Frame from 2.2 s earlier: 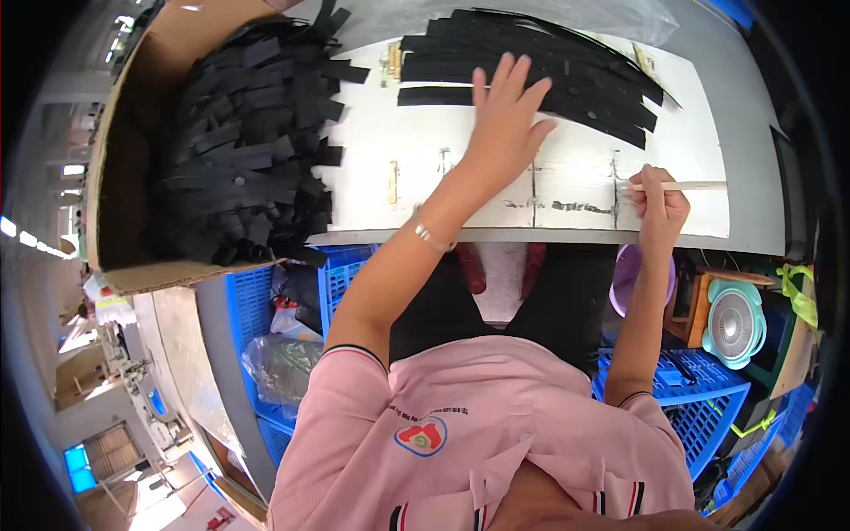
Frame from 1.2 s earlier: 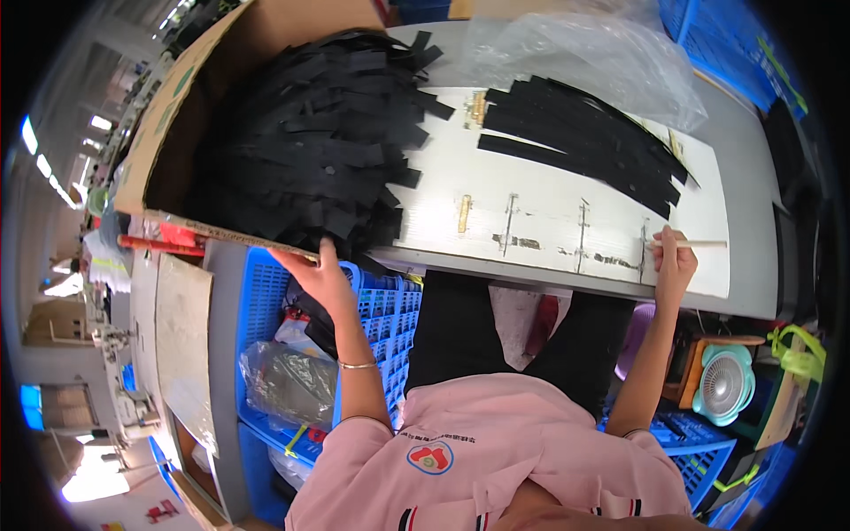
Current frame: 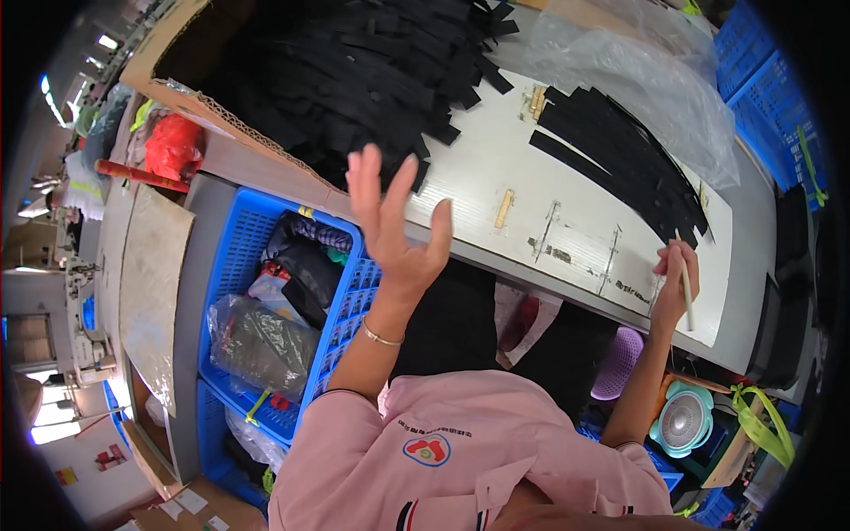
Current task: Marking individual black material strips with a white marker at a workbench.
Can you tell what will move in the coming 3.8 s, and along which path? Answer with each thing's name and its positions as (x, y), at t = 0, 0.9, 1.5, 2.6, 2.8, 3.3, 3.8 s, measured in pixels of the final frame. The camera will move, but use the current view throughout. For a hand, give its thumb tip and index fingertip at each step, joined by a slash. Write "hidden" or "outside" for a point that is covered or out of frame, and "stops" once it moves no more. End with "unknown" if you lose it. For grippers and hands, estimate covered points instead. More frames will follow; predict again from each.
white marking pencil: (685, 281) (323, 59) (378, 99) (602, 290) (602, 309) (650, 337) (676, 338)
heap of black strips: (365, 73) (353, 98) (344, 95) (406, 80) stops
black zipper strip: hidden hidden (388, 127) (534, 213) (550, 234) (594, 253) (597, 253)
left hand: (439, 204)/(406, 158) (323, 94)/(286, 96) (369, 136)/(318, 123) (550, 269)/(557, 227) (564, 289)/(576, 247) (550, 285)/(554, 233) (536, 283)/(535, 228)
right hand: (677, 251)/(670, 240) (293, 86)/(313, 42) (344, 126)/(340, 72) (607, 274)/(605, 262) (601, 287)/(614, 277) (653, 310)/(666, 295) (687, 299)/(698, 280)

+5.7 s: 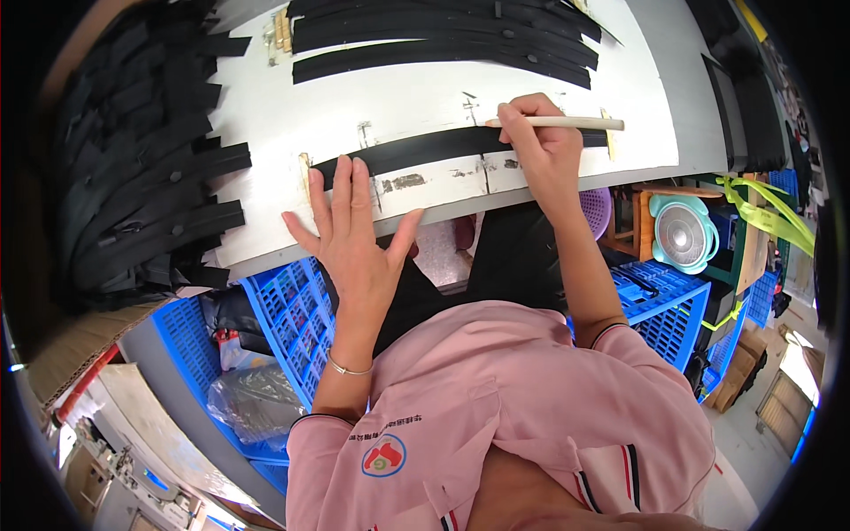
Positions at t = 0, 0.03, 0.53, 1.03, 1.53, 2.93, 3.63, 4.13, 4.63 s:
white marking pencil: (555, 122) (554, 122) (540, 124) (537, 129) (631, 127) (629, 130) (637, 128) (627, 131) (579, 187)
black zipper strip: (461, 142) (461, 142) (466, 142) (473, 140) (487, 139) (478, 140) (474, 52) stops
black zipper strip: hidden hidden hidden hidden hidden hidden hidden (306, 168) (450, 146)
left hand: (414, 214)/(357, 165) (414, 215)/(356, 165) (472, 177)/(459, 138) (455, 163)/(457, 143) (458, 163)/(457, 140) (543, 174)/(541, 129) (258, 159)/(279, 107) (437, 126)/(444, 110) (488, 187)/(475, 130)
right hand: (493, 115)/(493, 122) (500, 111)/(500, 120) (489, 115)/(489, 122) (488, 129)/(489, 137) (594, 110)/(584, 119) (600, 115)/(592, 124) (610, 107)/(600, 110) (609, 106)/(595, 94) (553, 171)/(568, 137)

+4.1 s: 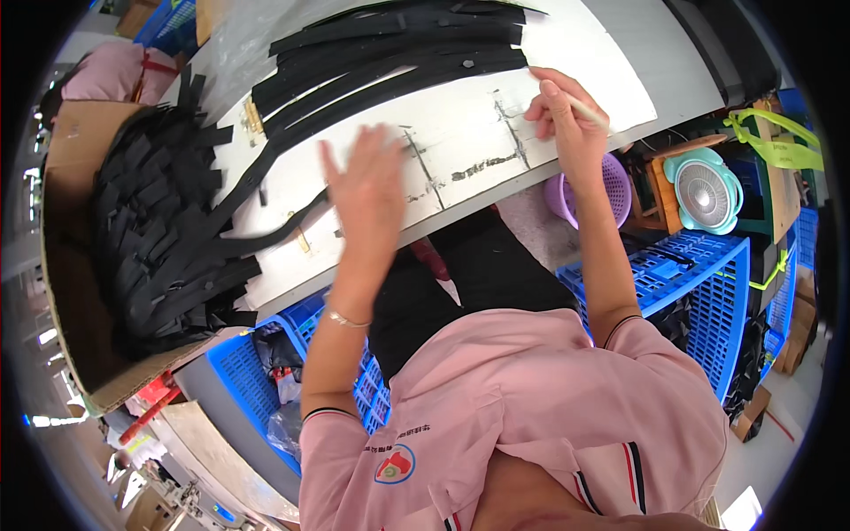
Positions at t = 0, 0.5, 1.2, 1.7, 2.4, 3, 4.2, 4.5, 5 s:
white marking pencil: (574, 102) (547, 176) (580, 157) (393, 171) (394, 174) (436, 150) (473, 131) (494, 124) (566, 94)
black zipper strip: (295, 223) (410, 174) (390, 187) (398, 182) (397, 183) (407, 177) (419, 170) stops
left hand: (394, 160)/(398, 144) (456, 201)/(426, 154) (392, 242)/(337, 211) (397, 238)/(341, 209) (395, 239)/(339, 211) (392, 241)/(337, 212) (457, 224)/(420, 180) (454, 225)/(417, 183) (455, 211)/(424, 170)
right hand: (544, 85)/(529, 79) (520, 168)/(519, 131) (557, 134)/(556, 102) (351, 189)/(354, 188) (356, 190)/(359, 191) (395, 167)/(392, 181) (431, 145)/(435, 160) (448, 141)/(450, 161) (530, 92)/(520, 110)

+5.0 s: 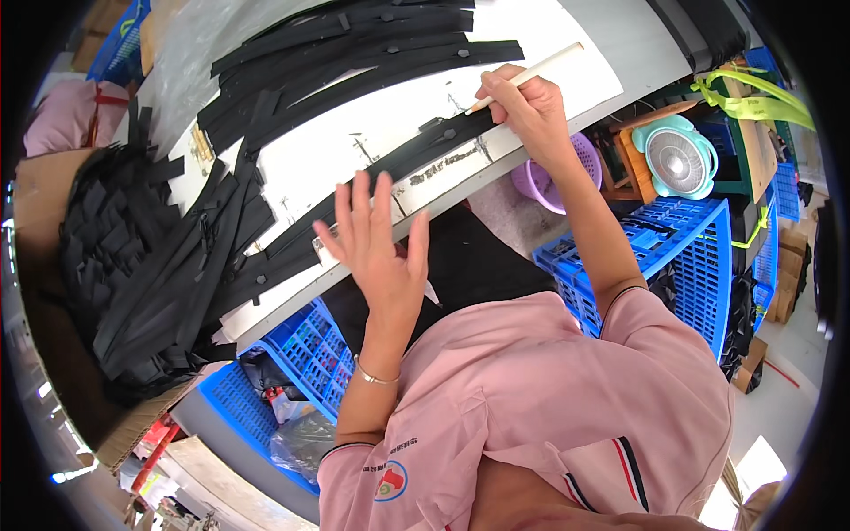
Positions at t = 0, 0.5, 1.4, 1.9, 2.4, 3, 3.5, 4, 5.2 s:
white marking pencil: (525, 77) (513, 80) (531, 86) (458, 66) (498, 106) (533, 144) (541, 143) (341, 175) (340, 191)
black zipper strip: (376, 174) (380, 173) (368, 182) (335, 94) (340, 82) (340, 82) hidden hidden hidden
black zipper strip: (239, 289) (239, 289) (239, 289) (229, 288) (261, 244) (360, 177) (362, 187) (354, 191) (366, 184)
left hand: (419, 214)/(381, 177) (459, 143)/(456, 132) (457, 152)/(450, 125) (283, 269)/(272, 238) (328, 204)/(318, 178) (388, 230)/(341, 195) (356, 254)/(298, 232) stops
right hand: (485, 80)/(476, 100) (472, 88)/(467, 103) (497, 87)/(488, 100) (417, 78)/(432, 48) (458, 91)/(462, 71) (503, 137)/(500, 109) (509, 123)/(502, 102) (301, 200)/(301, 199) (309, 223)/(316, 230)

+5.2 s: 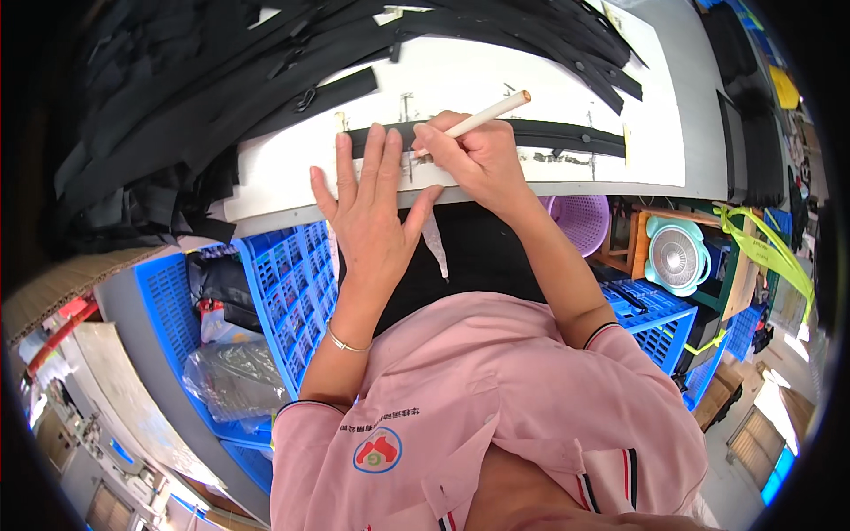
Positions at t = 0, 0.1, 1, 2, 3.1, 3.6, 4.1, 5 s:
white marking pencil: (471, 123) (500, 120) (573, 120) (647, 137) (628, 135) (649, 149) (599, 114) (602, 196)
black zipper strip: (494, 133) (491, 133) (498, 133) (506, 133) (506, 134) (503, 135) (480, 91) (505, 63)
black zipper strip: (268, 122) (268, 122) (268, 122) (268, 122) (268, 122) (268, 122) (349, 115) (500, 126)
left hand: (433, 191)/(394, 137) (430, 191)/(391, 139) (501, 195)/(483, 142) (498, 185)/(485, 140) (573, 146)/(574, 136) (526, 132)/(532, 99) (322, 84)/(318, 78) (487, 132)/(492, 116)
right hand: (423, 133)/(415, 145) (453, 118)/(436, 137) (533, 105)/(520, 117) (622, 117)/(605, 126) (603, 123)/(589, 136) (627, 127)/(610, 129) (560, 105)/(588, 84) (580, 176)/(603, 145)

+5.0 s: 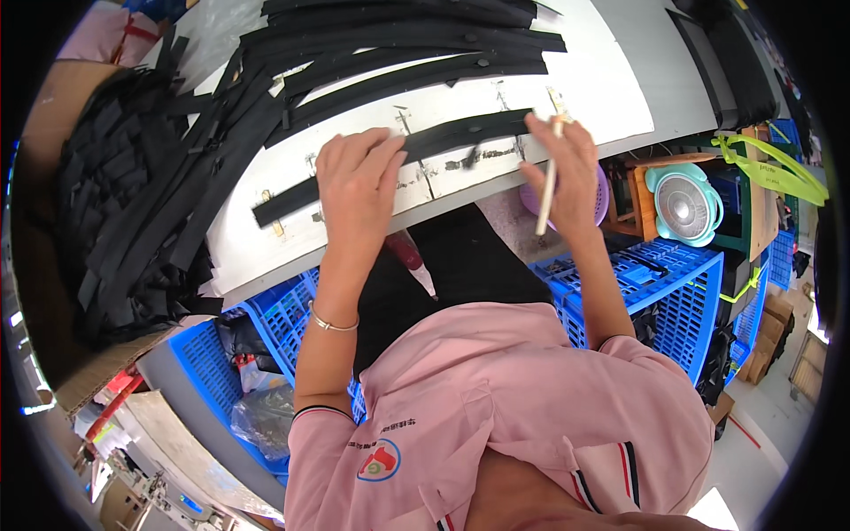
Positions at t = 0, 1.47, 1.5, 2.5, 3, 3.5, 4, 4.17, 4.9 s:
white marking pencil: (550, 177) (375, 140) (374, 141) (447, 112) (475, 100) (467, 107) (528, 97) (573, 77) (546, 85)
left hand: (399, 158)/(399, 141) (364, 218)/(325, 188) (364, 218)/(325, 188) (361, 220)/(321, 190) (399, 210)/(357, 166) unknown
right hand: (521, 163)/(531, 122) (334, 158)/(328, 159) (333, 158)/(328, 159) (400, 124)/(391, 139) (428, 109)/(423, 118) (422, 123)/(422, 138) (483, 101)/(472, 122) (535, 73)/(522, 94) (511, 89)/(503, 99)

